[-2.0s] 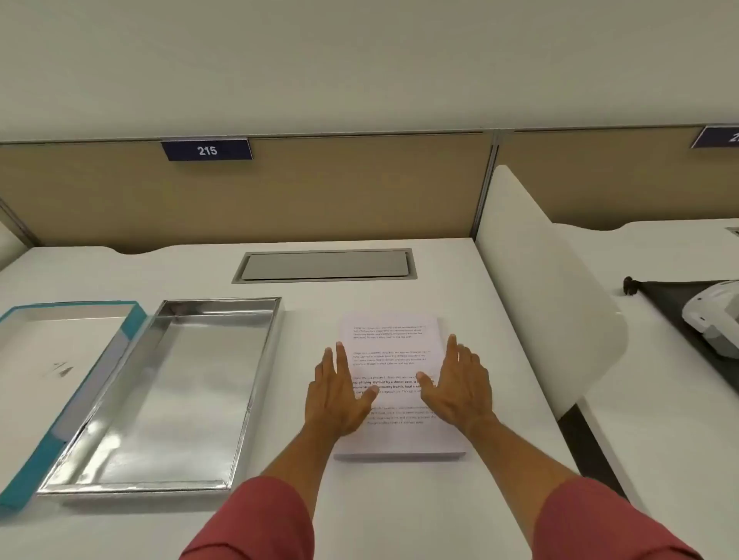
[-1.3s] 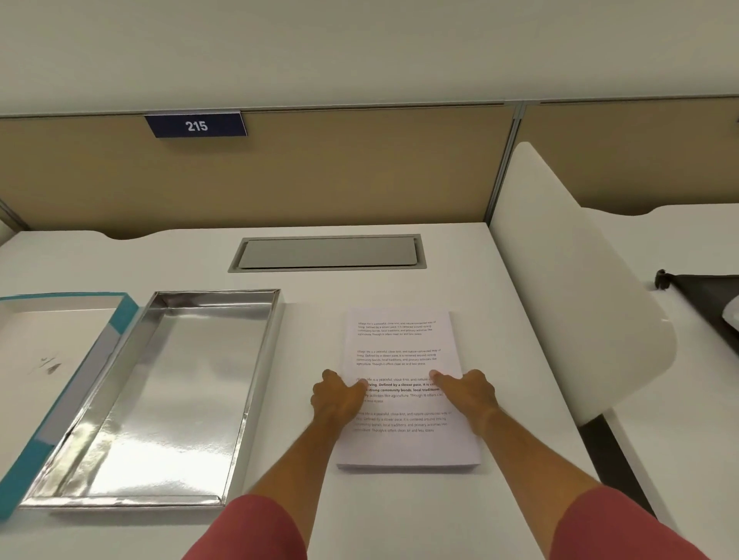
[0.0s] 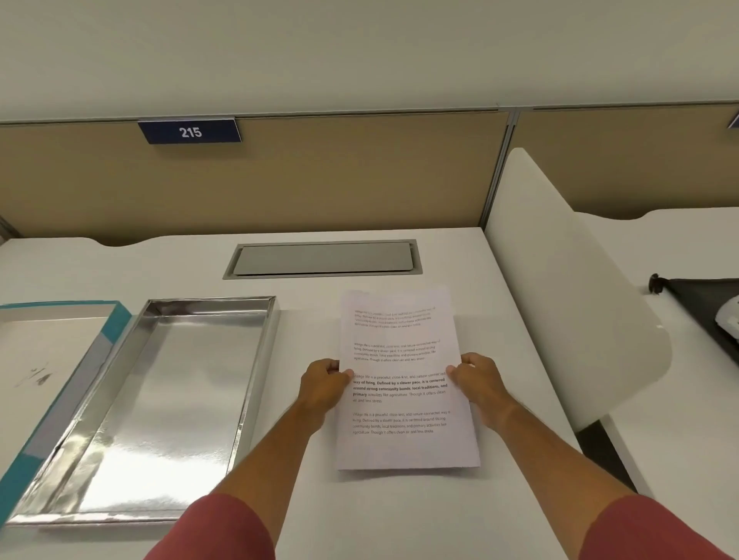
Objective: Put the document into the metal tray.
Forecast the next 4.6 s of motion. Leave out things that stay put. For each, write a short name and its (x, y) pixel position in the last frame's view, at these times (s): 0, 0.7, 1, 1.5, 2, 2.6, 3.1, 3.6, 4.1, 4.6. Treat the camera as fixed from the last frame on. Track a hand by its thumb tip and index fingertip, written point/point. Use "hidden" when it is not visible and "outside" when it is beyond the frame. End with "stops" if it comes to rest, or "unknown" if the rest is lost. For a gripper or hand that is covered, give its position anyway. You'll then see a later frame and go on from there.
stack of printed paper: (403, 376) (404, 330) (405, 328) (406, 329) (402, 338) (363, 379) (297, 392) (174, 407) (160, 398) (169, 392)
left hand: (348, 372)/(352, 372) (343, 343)/(341, 332) (337, 315)/(333, 307) (341, 332)/(337, 321) (333, 333)/(332, 327) (286, 364)/(283, 362) (214, 376)/(211, 377) (113, 380)/(87, 392) (112, 368)/(104, 377) (126, 368)/(121, 366)
right hand: (452, 369)/(448, 369) (460, 343)/(461, 332) (464, 324)/(467, 315) (462, 339)/(463, 329) (461, 338)/(460, 327) (422, 351)/(418, 357) (351, 364)/(355, 372) (240, 385)/(242, 396) (215, 376)/(215, 381) (223, 374)/(218, 373)

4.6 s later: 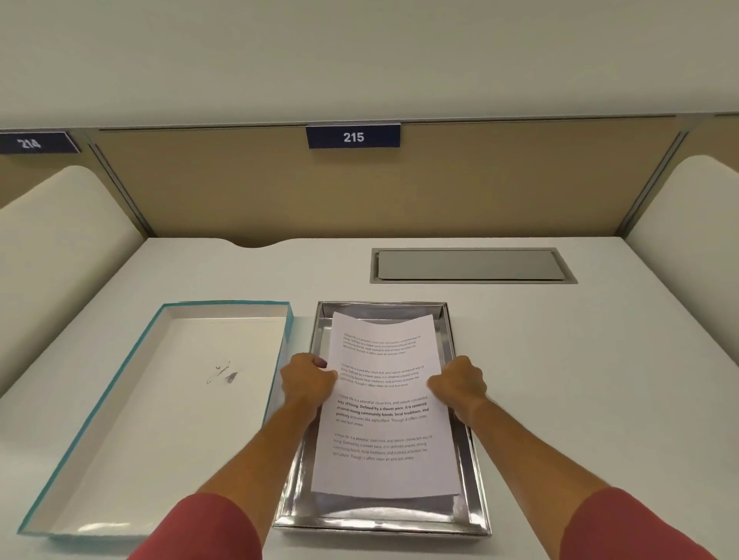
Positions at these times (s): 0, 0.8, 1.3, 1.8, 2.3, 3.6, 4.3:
stack of printed paper: (385, 397) (383, 404) (381, 404) (381, 404) (382, 403) (380, 404) (380, 415)
left hand: (336, 371)/(328, 368) (358, 400)/(333, 366) (351, 504)/(332, 408) (358, 502)/(330, 407) (342, 348)/(340, 366) (316, 340)/(345, 354) (344, 383)/(308, 336)
right hand: (438, 382)/(445, 381) (424, 395)/(435, 395) (420, 504)/(432, 416) (426, 499)/(435, 415) (414, 398)/(416, 391) (397, 346)/(406, 326) (355, 378)/(379, 329)

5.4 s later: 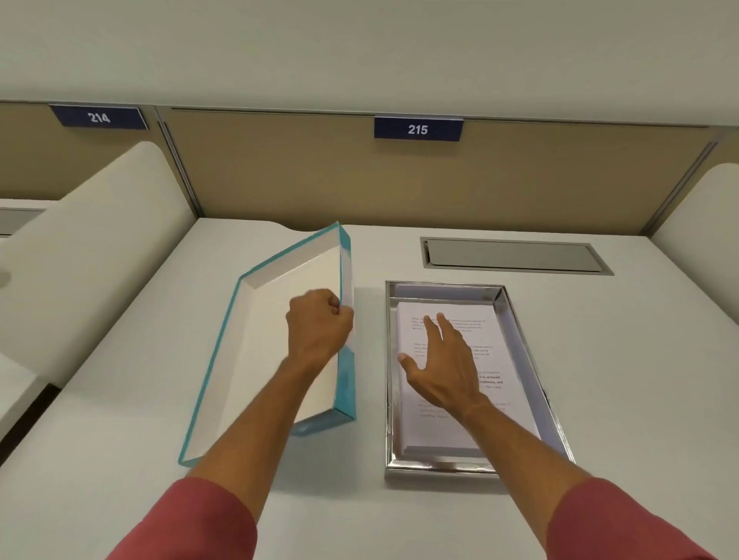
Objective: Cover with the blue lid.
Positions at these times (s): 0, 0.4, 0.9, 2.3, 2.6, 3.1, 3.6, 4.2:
blue box lid: (281, 344) (328, 281) (383, 285) (463, 361) (464, 365) stops
left hand: (338, 307)/(338, 317) (299, 203)/(305, 215) (317, 228)/(335, 245) (396, 348)/(379, 336) (397, 349)/(381, 332) (398, 353)/(381, 338) (402, 354)/(382, 330) (454, 378)/(415, 335)
right hand: (399, 352)/(427, 314) (400, 308)/(413, 297) (456, 305)/(437, 314) (530, 334)/(535, 334) (525, 336)/(534, 325) (523, 343)/(528, 332) (515, 345)/(527, 329) (478, 372)/(494, 332)

